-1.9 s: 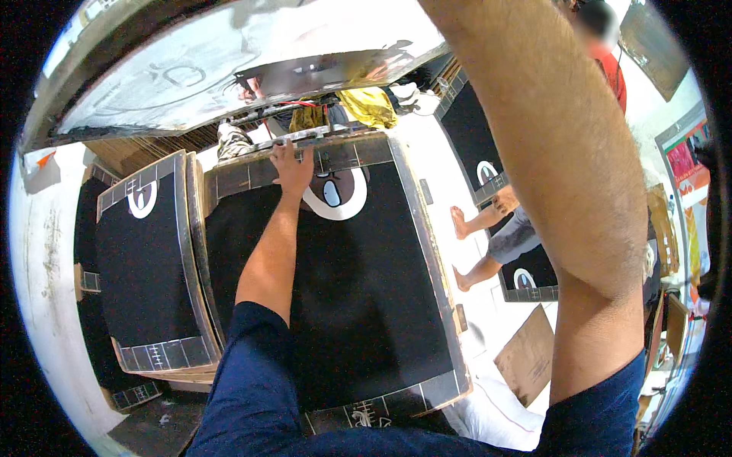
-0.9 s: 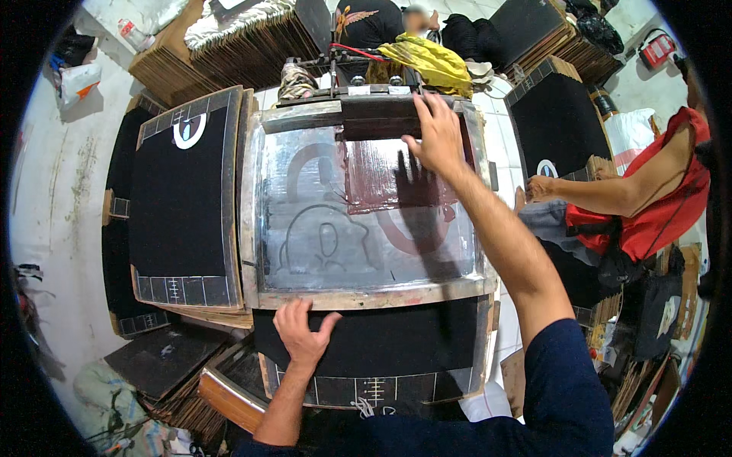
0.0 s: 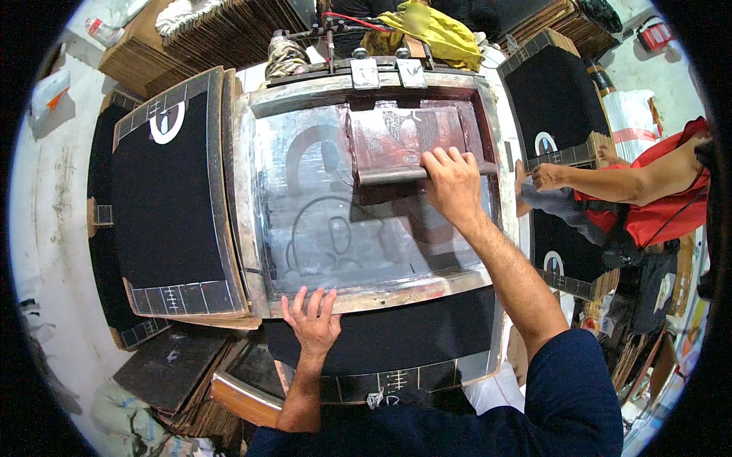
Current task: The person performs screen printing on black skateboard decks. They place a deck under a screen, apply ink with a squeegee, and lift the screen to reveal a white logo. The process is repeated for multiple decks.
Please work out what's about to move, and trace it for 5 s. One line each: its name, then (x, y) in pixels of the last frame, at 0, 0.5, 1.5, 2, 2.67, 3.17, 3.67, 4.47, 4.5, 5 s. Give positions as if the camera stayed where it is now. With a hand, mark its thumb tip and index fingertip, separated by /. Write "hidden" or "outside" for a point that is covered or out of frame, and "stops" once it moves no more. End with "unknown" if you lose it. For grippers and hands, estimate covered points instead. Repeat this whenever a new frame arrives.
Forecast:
wooden screen printing frame: (372, 192) (372, 192) (378, 189) (380, 193) (380, 10) outside outside outside outside outside
squeegee: (421, 177) (420, 142) (425, 137) (414, 96) stops
board with black printed fabric: (174, 197) (174, 197) (174, 197) (174, 197) (174, 197) (177, 198) (170, 210) (282, 288) (284, 283) (321, 260)
left hand: (332, 306)/(332, 292) (327, 309)/(329, 293) (337, 317)/(333, 296) (342, 317)/(336, 297) (222, 270)/(197, 260) (263, 300)/(242, 278) (245, 300)/(241, 263) (273, 364)/(254, 361) (249, 363)/(230, 363) (243, 332)/(236, 332)
right hand: (435, 173)/(425, 154) (429, 145)/(423, 130) (426, 146)/(424, 125) (443, 165)/(455, 133) unknown

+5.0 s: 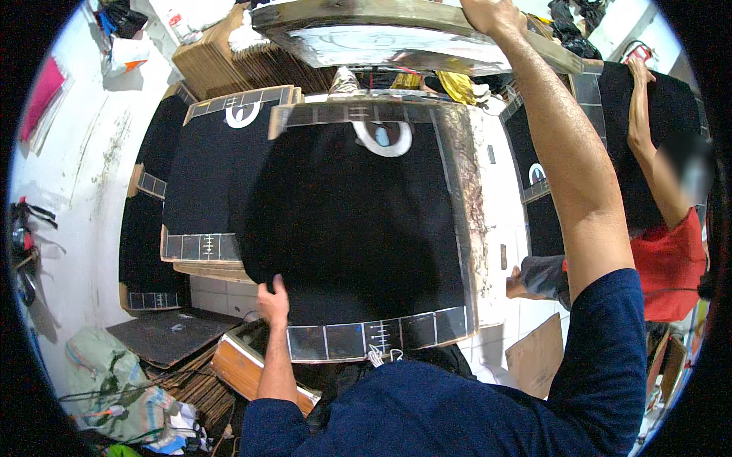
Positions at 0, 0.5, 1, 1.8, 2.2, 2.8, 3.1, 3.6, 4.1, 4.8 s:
wooden screen printing frame: (406, 37) (397, 39) (372, 44) (413, 73) (400, 167) (401, 173) (401, 173) (401, 173) (401, 173) (403, 166)
squeegee: (435, 99) (435, 99) (435, 99) (435, 99) (435, 99) (428, 103) (433, 114) (431, 105) (441, 150) (432, 108)
board with black printed fabric: (357, 228) (404, 225) (400, 225) (414, 266) stops
left hand: (279, 275)/(268, 282) (324, 273)/(302, 267) (320, 268)/(298, 262) (329, 214)/(308, 200) (323, 224)/(338, 232) (364, 260)/(365, 237) (362, 254)/(363, 237) (362, 254)/(365, 237) (367, 247)/(367, 228) (370, 246)/(370, 225)
right hand: outside outside outside (464, 28)/(473, 31) (447, 170)/(455, 149) (430, 115)/(433, 103) (439, 124)/(435, 115) (431, 115)/(432, 105) (446, 162)/(442, 155) (434, 117)/(431, 102)

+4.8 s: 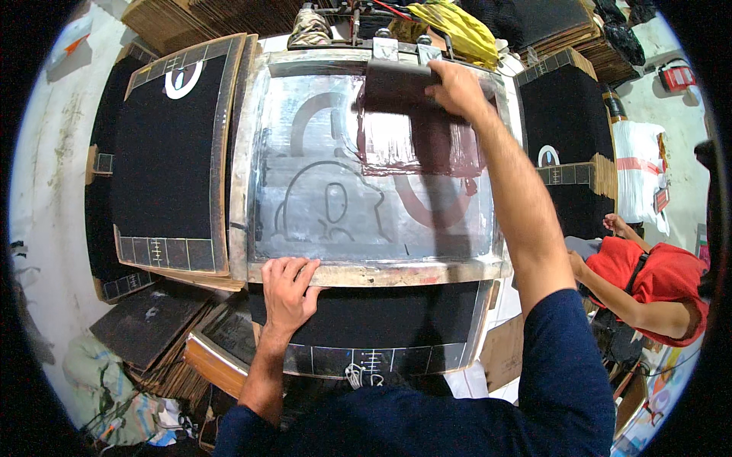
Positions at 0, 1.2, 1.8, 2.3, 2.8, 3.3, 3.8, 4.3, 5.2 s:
wooden screen printing frame: (372, 166) (432, 50) outside outside outside outside outside outside (374, 159)
squeegee: (426, 83) outside hidden hidden hidden hidden hidden hidden (438, 177)
board with black printed fabric: (177, 154) (177, 154) (175, 162) (172, 170) (275, 264) (296, 238) (379, 235) (373, 234) (368, 318)
left hand: (316, 285)/(315, 262) (196, 222)/(133, 219) (241, 264)/(232, 237) (254, 272)/(255, 232) (397, 336)/(392, 316) (224, 325)/(229, 340) (279, 293)/(253, 277) (275, 284)/(242, 272) (271, 250)/(294, 253)
right hand: (429, 91)/(428, 67) (622, 40)/(643, 20) unknown

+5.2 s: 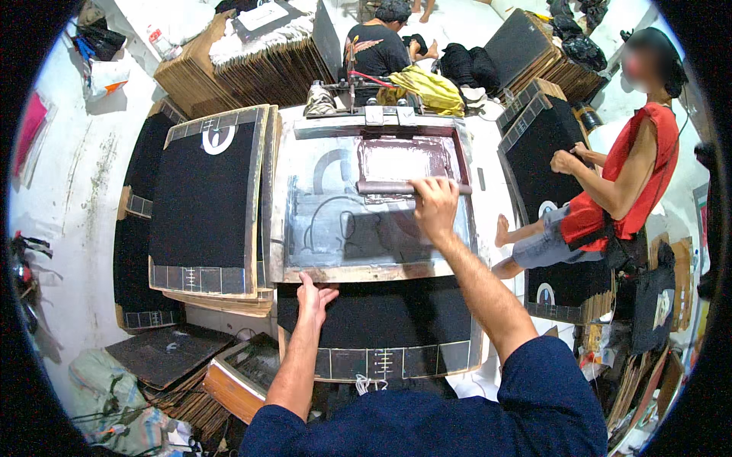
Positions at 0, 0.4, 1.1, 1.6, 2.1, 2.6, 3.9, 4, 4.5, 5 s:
wooden screen printing frame: (375, 197) (374, 200) (374, 200) (374, 200) (374, 200) (374, 200) (394, 41) (393, 41) (370, 52) (371, 60)
squeegee: (412, 189) (410, 157) (409, 162) (409, 187) (409, 169) (408, 141) hidden hidden hidden hidden
board with black printed fabric: (208, 203) (208, 203) (208, 203) (208, 203) (208, 203) (208, 203) (208, 203) (208, 203) (208, 203) (201, 216)
left hand: (298, 268)/(316, 276) (339, 292)/(332, 270) (327, 294)/(332, 276) (329, 293)/(331, 277) (328, 289)/(328, 271) (330, 290)/(330, 271) (267, 287)/(255, 272) (265, 286)/(254, 271) (258, 285)/(246, 268) (253, 291)/(253, 260)
right hand: (420, 194)/(412, 183) (409, 165)/(412, 152) (411, 167)/(411, 156) (416, 188)/(413, 179) (416, 169)/(410, 158) (410, 145)/(406, 129) outside outside outside outside

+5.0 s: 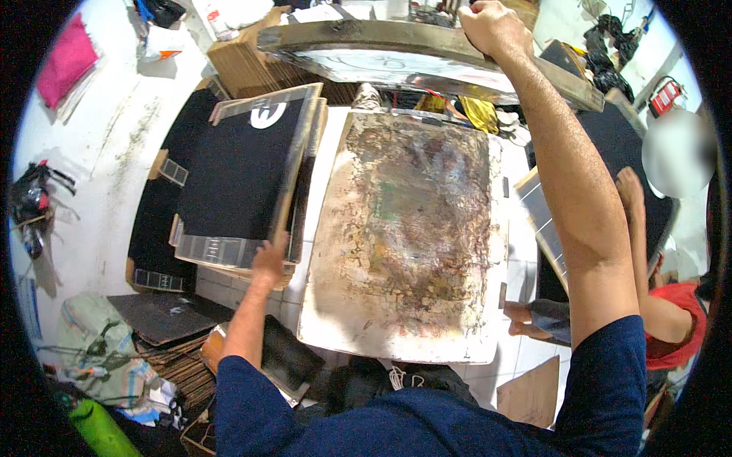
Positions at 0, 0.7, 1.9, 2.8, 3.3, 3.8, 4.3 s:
wooden screen printing frame: (423, 63) (429, 60) (417, 63) (417, 184) (409, 183) stops
squeegee: hidden hidden hidden (444, 122) (441, 129) (441, 141) (439, 129)
board with black printed fabric: (240, 181) (325, 260) (407, 246) (395, 301) stops
left hand: (276, 261)/(282, 231) (327, 315)/(315, 298) (320, 283)/(297, 279) (310, 233)/(334, 247) (360, 276)/(360, 253) stops
right hand: (470, 7)/(482, 14) (471, 10)/(482, 6) outside (434, 207)/(444, 189) (443, 141)/(446, 129) (445, 160)/(446, 150) (442, 147)/(446, 139)

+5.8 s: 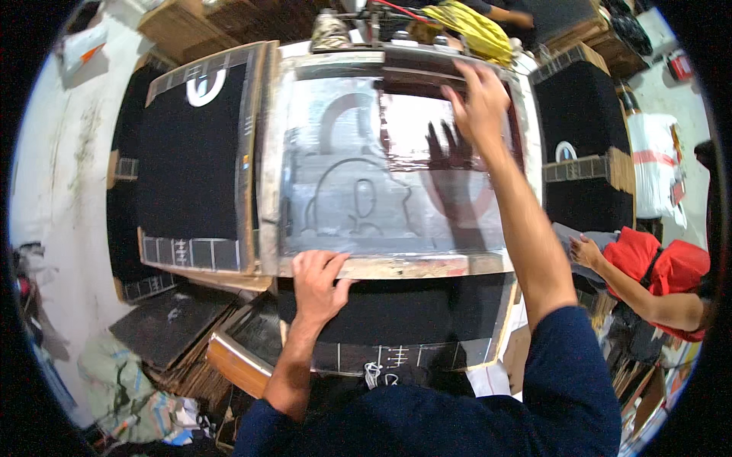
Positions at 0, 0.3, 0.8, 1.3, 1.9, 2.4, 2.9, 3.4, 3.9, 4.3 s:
wooden screen printing frame: (391, 162) (385, 147) outside outside outside outside outside outside outside outside
board with black printed fabric: (197, 160) (197, 160) (197, 160) (200, 167) (212, 176) (298, 243) (310, 213) (398, 219) stops
left hand: (351, 277)/(345, 257) (358, 276)/(343, 244) (266, 250)/(244, 231) (265, 258)/(246, 226) (294, 272)/(295, 230) (371, 319)/(361, 300) (218, 308)/(223, 313) (296, 284)/(273, 274) stops
right hand: (446, 98)/(453, 69) (451, 231)/(465, 209) unknown

